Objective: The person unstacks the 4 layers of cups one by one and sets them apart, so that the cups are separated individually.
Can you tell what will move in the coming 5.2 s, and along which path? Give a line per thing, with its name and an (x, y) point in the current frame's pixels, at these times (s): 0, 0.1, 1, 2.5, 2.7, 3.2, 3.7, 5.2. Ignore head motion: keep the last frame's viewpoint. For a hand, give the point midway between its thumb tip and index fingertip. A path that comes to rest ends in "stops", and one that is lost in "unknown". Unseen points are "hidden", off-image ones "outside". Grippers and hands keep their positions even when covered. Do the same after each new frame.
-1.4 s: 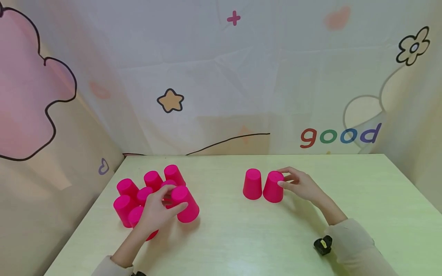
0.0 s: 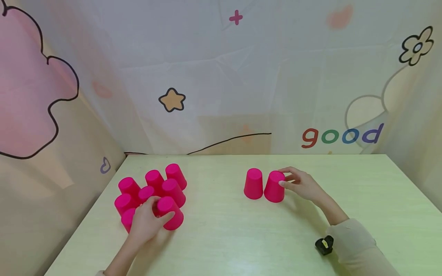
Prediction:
pink plastic cup: (253, 184) (253, 184) (253, 184) (253, 184) (254, 184) (242, 183) (219, 182) (195, 180)
left hand: (174, 201) (173, 199) (201, 177) (256, 170) (257, 172) (245, 170) (221, 170) (198, 169)

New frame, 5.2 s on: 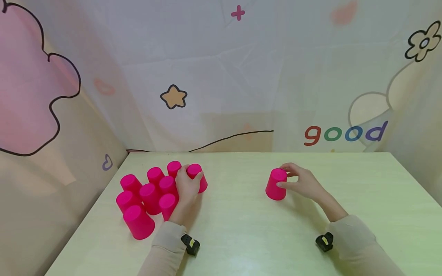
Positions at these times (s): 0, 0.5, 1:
pink plastic cup: (276, 184) (263, 180) (237, 173)
right hand: (277, 174) (262, 170) (236, 164)

